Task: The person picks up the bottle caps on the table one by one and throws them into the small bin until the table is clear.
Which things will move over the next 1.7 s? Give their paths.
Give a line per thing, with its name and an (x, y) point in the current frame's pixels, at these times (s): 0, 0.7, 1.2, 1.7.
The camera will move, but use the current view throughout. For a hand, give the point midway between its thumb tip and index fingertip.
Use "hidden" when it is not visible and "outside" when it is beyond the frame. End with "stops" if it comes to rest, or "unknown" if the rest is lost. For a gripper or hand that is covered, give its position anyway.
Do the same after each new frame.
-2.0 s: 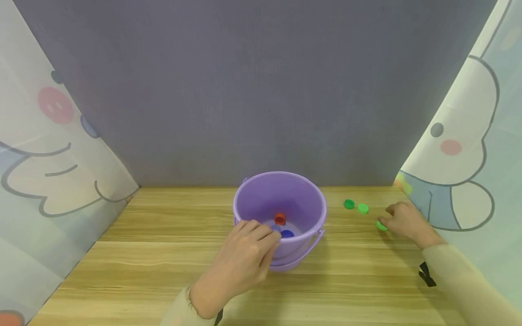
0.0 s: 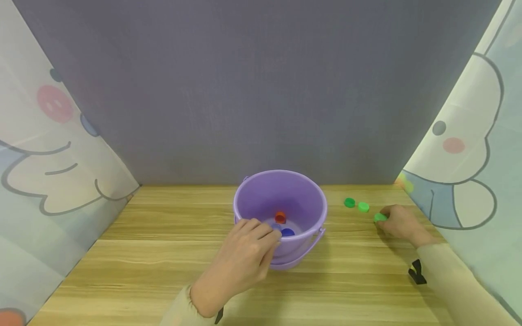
light green bottle cap: (380, 217) (374, 213) (369, 211) hidden
right hand: (386, 222) (378, 217) (373, 215) unknown

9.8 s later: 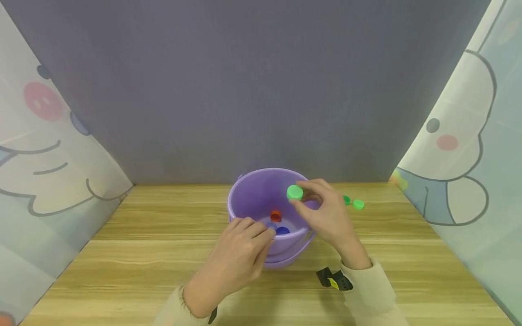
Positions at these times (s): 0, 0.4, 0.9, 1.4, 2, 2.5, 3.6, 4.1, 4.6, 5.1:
light green bottle cap: (294, 193) (294, 193) (293, 193) (280, 233) stops
right hand: (294, 196) (293, 196) (293, 196) (294, 195) (296, 194) (296, 194) (305, 188) (321, 181) (335, 179) (344, 179)

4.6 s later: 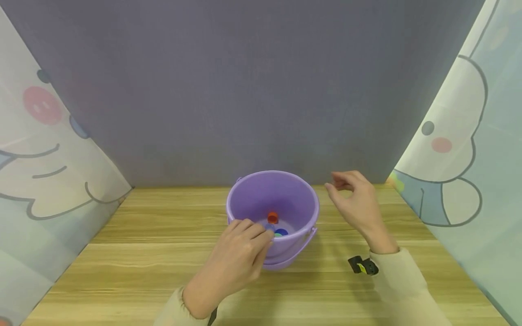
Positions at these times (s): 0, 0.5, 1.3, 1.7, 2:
right hand: (332, 182) (341, 182) (347, 182) (351, 183) unknown

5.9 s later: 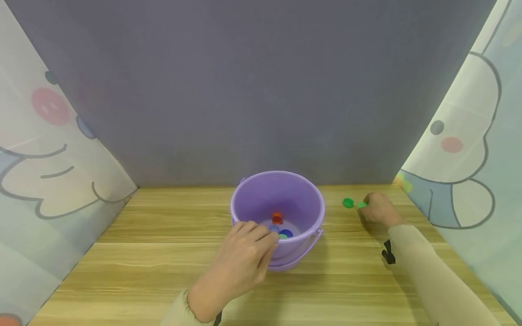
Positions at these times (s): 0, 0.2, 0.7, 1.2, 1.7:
right hand: (368, 210) (368, 209) (363, 208) (357, 209) unknown

